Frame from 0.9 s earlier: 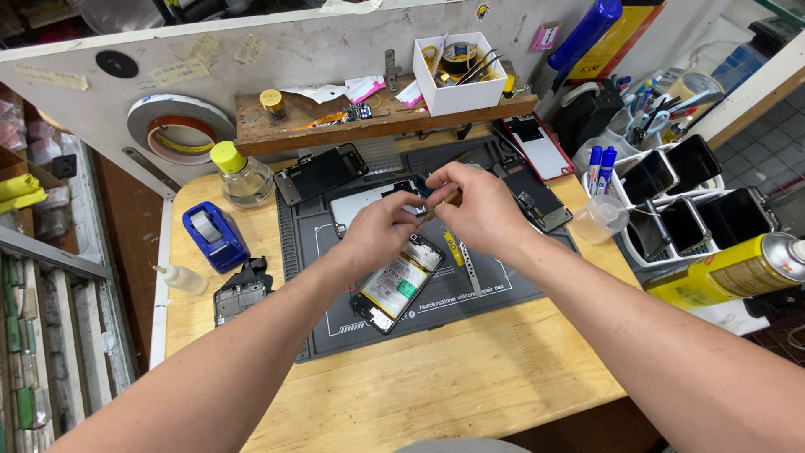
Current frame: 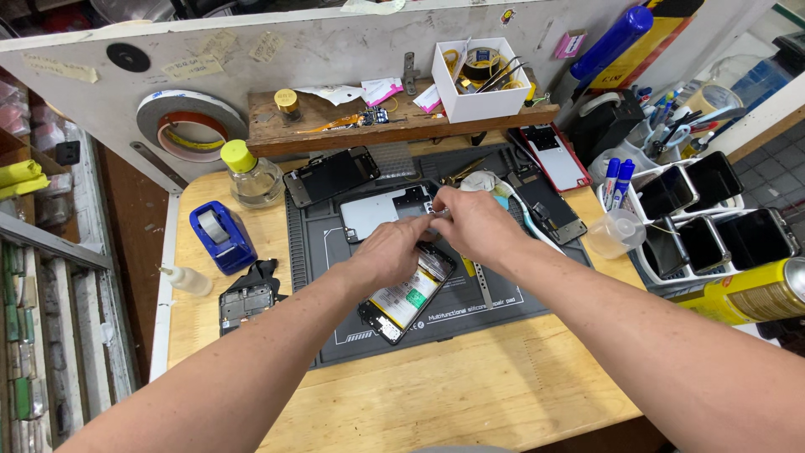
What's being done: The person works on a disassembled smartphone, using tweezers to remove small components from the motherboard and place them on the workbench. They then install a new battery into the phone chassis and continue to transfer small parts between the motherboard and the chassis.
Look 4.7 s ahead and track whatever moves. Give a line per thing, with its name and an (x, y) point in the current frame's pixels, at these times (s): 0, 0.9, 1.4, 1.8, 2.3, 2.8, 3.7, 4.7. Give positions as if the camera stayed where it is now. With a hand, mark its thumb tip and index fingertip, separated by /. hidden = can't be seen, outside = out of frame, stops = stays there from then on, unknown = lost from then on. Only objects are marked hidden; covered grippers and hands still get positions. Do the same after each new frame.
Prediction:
small gold precision screwdriver: (436, 216) (440, 227) (435, 230) (434, 225) (509, 237) (531, 246) (493, 234) (475, 213)
left hand: (404, 250)/(432, 216) (413, 307)/(417, 278) (409, 302)/(419, 281) (408, 304)/(416, 282) (371, 230)/(372, 219) (364, 223)/(369, 220) (375, 216)/(377, 204) (414, 220)/(416, 209)
right hand: (435, 223)/(439, 209) (442, 227)/(435, 215) (434, 220)/(444, 213) (430, 223)/(437, 209) (501, 234)/(506, 231) (526, 241)/(528, 240) (483, 230)/(481, 217) (476, 209)/(474, 190)

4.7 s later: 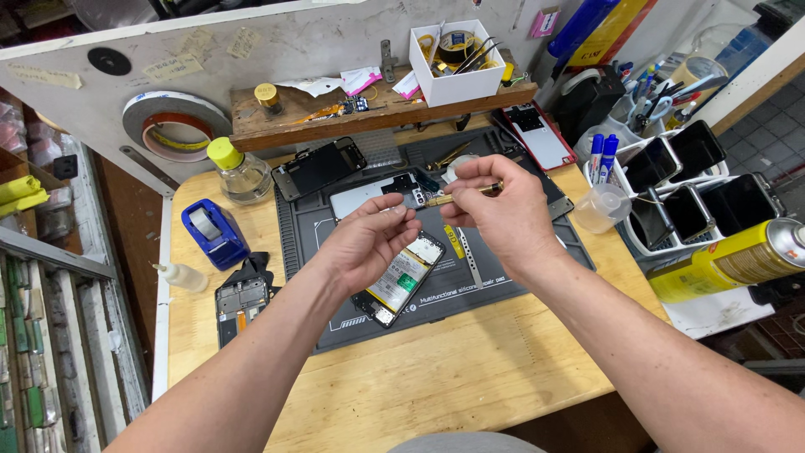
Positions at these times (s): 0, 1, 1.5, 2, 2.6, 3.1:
small gold precision screwdriver: (458, 195) (448, 217) (447, 219) (449, 218) (459, 223) hidden
left hand: (401, 208)/(402, 198) (411, 247)/(437, 208) (409, 246)/(438, 211) (411, 245)/(438, 211) (406, 248)/(442, 208) (409, 242)/(425, 209)
right hand: (458, 191)/(456, 173) (449, 213)/(446, 199) (452, 215)/(445, 200) (449, 217)/(446, 200) (457, 220)/(455, 207) (428, 223)/(435, 211)

